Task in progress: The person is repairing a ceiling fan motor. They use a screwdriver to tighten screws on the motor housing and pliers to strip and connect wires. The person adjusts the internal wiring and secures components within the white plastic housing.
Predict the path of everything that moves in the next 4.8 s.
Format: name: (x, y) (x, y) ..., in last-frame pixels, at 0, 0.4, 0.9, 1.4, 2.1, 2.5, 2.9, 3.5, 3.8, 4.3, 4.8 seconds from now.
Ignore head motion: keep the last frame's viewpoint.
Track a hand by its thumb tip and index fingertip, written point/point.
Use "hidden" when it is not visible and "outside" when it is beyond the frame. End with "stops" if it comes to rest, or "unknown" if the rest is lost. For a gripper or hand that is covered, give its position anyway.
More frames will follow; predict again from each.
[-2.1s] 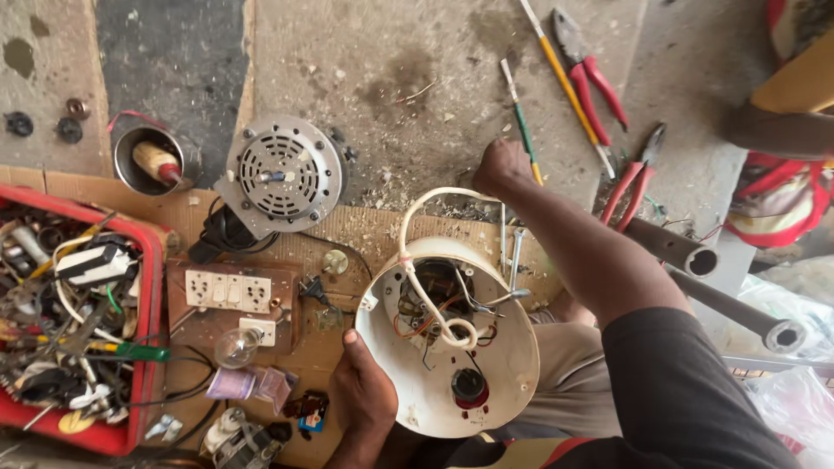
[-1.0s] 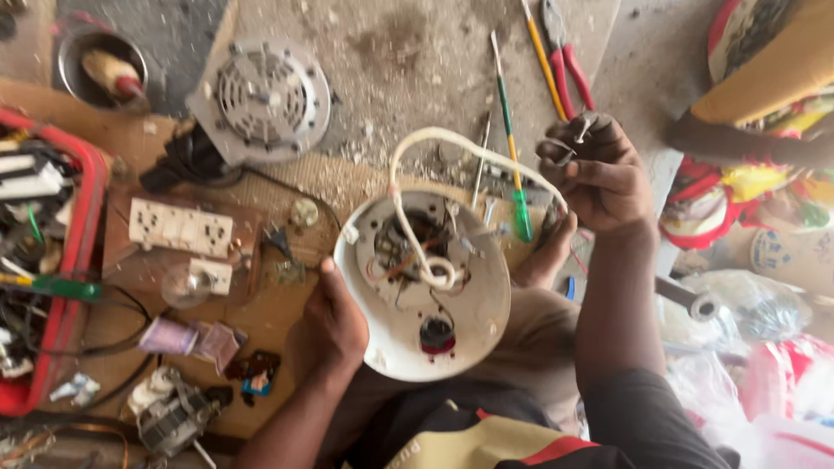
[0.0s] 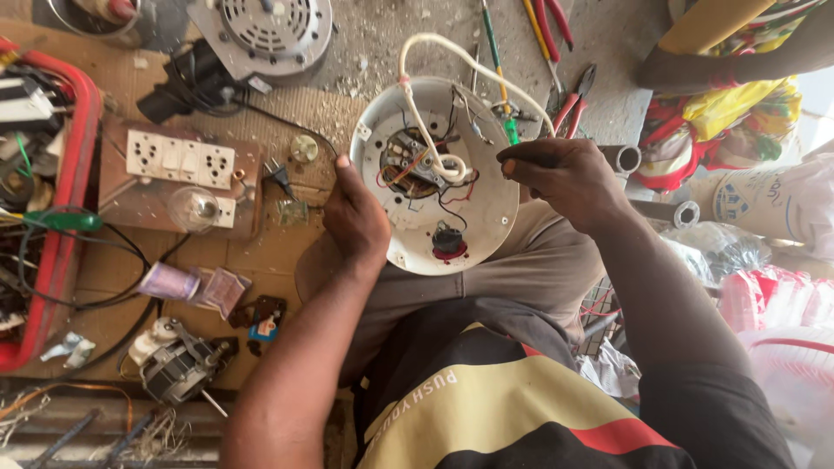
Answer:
white plastic motor housing with cord: (435, 176) (436, 170) (441, 166) (443, 165) (443, 164) (444, 163) (445, 162) (417, 180) (398, 182) (381, 180) (403, 176)
small metal screws: (492, 178) (470, 216) hidden hidden hidden hidden hidden hidden (444, 200) (483, 196) hidden
left hand: (344, 160)/(356, 158) (341, 155)/(358, 146) (342, 148)/(356, 139) (344, 147)/(365, 136) (340, 134)/(361, 127) (342, 136)/(368, 132) (345, 137)/(367, 139) (331, 162)/(347, 158) (311, 161)/(334, 156) (301, 143)/(319, 149) (319, 145)/(320, 139)
right hand: (509, 167)/(501, 156) (456, 233)/(446, 217) (403, 213)/(389, 216) (386, 205)/(397, 213) (384, 209)/(391, 208) (388, 213)/(393, 206) (390, 209)/(392, 201) (390, 226)/(377, 212) (444, 215)/(445, 191) (493, 205)/(491, 182) (499, 189)/(491, 174)

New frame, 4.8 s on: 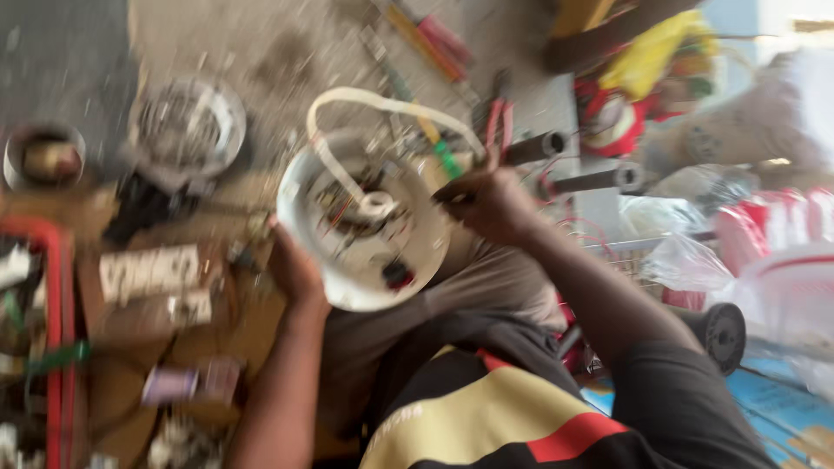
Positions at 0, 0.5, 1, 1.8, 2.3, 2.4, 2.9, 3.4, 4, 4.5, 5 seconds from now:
white plastic motor housing with cord: (364, 219) (381, 207) (384, 201) (400, 199) (398, 206) (398, 209) (388, 215) (380, 241) (385, 255) (386, 248) (393, 238)
long green-handled screwdriver: (420, 115) (420, 115) (420, 115) (420, 115) (420, 115) (420, 115) (420, 115) (420, 115) (420, 115) (420, 115) (438, 116)
left hand: (274, 216)/(280, 209) (288, 216)/(308, 206) (311, 210)/(338, 209) (343, 208)/(343, 202) (321, 216)/(347, 224) (317, 219)/(343, 218) (301, 228)/(318, 215) (289, 255)/(312, 250) (296, 260)/(320, 274) (298, 265)/(325, 277) (314, 265)/(332, 274)
right hand: (448, 204)/(436, 193) (412, 181)/(410, 164) (416, 193)/(427, 166) (428, 179)/(428, 155) (412, 211)/(418, 185) (410, 208)/(413, 175) (412, 237)/(411, 210) (468, 195)/(454, 187) (385, 137)/(383, 133) (443, 173)/(462, 149) (484, 179)/(486, 170)

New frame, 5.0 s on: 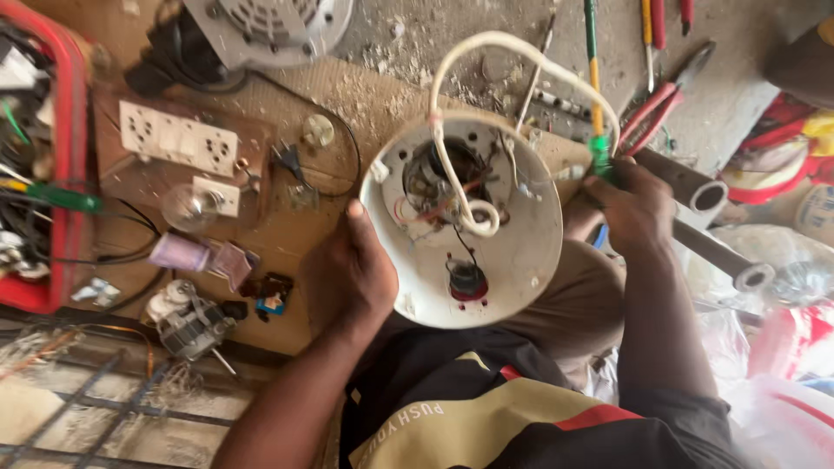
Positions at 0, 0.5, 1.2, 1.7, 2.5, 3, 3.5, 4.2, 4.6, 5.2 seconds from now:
white plastic motor housing with cord: (461, 219) (469, 190) (472, 208) (470, 196) (469, 209) (468, 215) (468, 209) (477, 185) (481, 181) (478, 188)
long green-handled screwdriver: (596, 91) (809, 316) (385, 353) (354, 376) (396, 233) (404, 192) (399, 167) (366, 335) (383, 292) (367, 294)
left hand: (365, 218)/(378, 220) (363, 174)/(380, 152) (423, 174)/(419, 139) (415, 161)/(413, 138) (429, 162)/(420, 149) (400, 159)/(412, 150) (399, 145)/(402, 140) (384, 134)/(409, 124) (382, 135)/(393, 95) (384, 131)/(417, 101)
right hand: (591, 182)/(598, 168) outside (424, 263)/(440, 289) (437, 260)/(404, 337) (402, 250)/(399, 203) (386, 175)/(411, 148) (376, 150)/(420, 135) (368, 268)/(342, 253) (380, 209)/(372, 194) (340, 206)/(343, 166)

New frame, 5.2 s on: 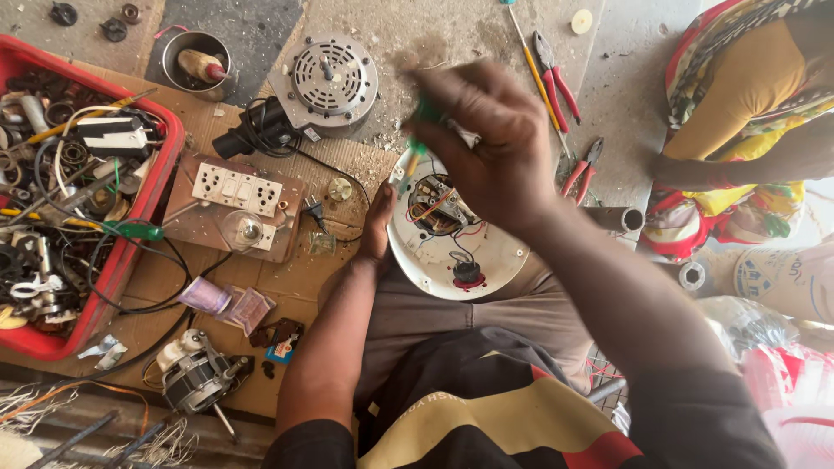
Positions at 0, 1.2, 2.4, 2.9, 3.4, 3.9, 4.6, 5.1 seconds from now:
white plastic motor housing with cord: (461, 215) (457, 219) (444, 221) (440, 221) (444, 221) (445, 221) (440, 219) (438, 220)
long green-handled screwdriver: (416, 156) (393, 139) hidden (410, 106) (408, 139) hidden hidden hidden
left hand: (392, 171)/(412, 161) (390, 176)/(403, 154) (373, 184)/(401, 165) (376, 179)/(404, 169) (376, 181)/(406, 166) (378, 178)/(403, 168) (374, 183)/(400, 167) (372, 184)/(399, 168)
right hand: (401, 108)/(418, 49) (391, 157)/(397, 98) (375, 146)/(366, 97) (394, 115)/(405, 55) (379, 143)/(381, 91) (369, 146)/(354, 99) (374, 145)/(358, 96) (378, 146)/(359, 110)

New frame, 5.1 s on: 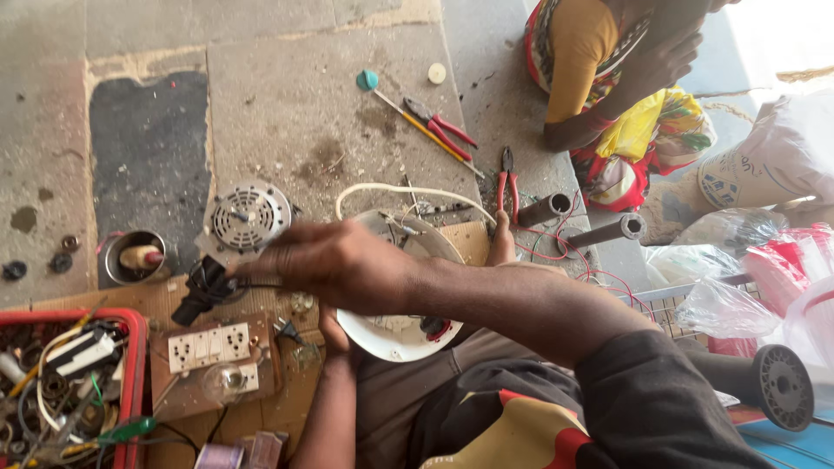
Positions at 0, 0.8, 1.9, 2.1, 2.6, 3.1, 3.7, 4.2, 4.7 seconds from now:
white plastic motor housing with cord: (396, 285) (404, 282) (406, 280) (406, 279) (404, 279) (408, 280) stops
long green-handled screwdriver: hidden (313, 238) (311, 263) (311, 263) (322, 252) (322, 259) (298, 289) (295, 278) (306, 268)
left hand: (321, 284)/(342, 257) (322, 273)/(335, 250) (353, 270)/(342, 254) (351, 273)/(341, 257) (339, 287)/(314, 274) (323, 269)/(337, 253) (323, 263)/(344, 246) stops
right hand: (275, 272)/(236, 258) (289, 245)/(257, 200) (312, 242)/(266, 218) (311, 244)/(262, 220) (302, 233)/(274, 189) (290, 234)/(267, 196) (304, 280)/(260, 279) (289, 275)/(245, 253) (287, 256)/(249, 229)

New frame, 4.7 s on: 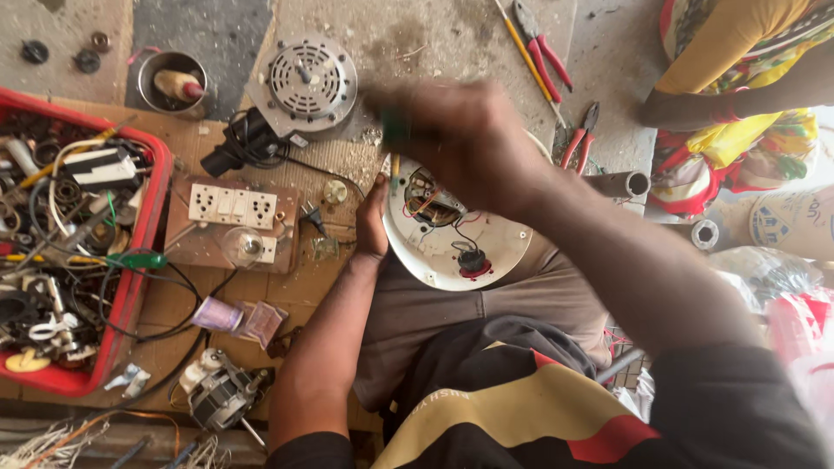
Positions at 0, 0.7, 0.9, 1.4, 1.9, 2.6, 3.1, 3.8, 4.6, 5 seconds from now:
long green-handled screwdriver: (395, 159) (383, 152) (408, 153) (552, 198) (536, 183) (528, 188) (522, 193) (534, 191) (529, 191) (523, 193)
left hand: (376, 165)/(400, 157) (403, 188)/(398, 157) (414, 191)/(395, 164) (533, 221)/(539, 194) (514, 204)/(512, 182) (512, 210)/(511, 189) (507, 206)/(511, 198) (505, 199)/(512, 187) (509, 198)/(510, 185) (509, 202)/(520, 184)
right hand: (376, 138)/(351, 89) (381, 157)/(374, 110) (402, 159)/(385, 111) (587, 201)/(682, 101) (575, 174)/(602, 131) (572, 189)/(594, 135) (526, 208)/(530, 173) (517, 204)/(532, 182) (517, 201)/(532, 182) (523, 207)/(523, 181)

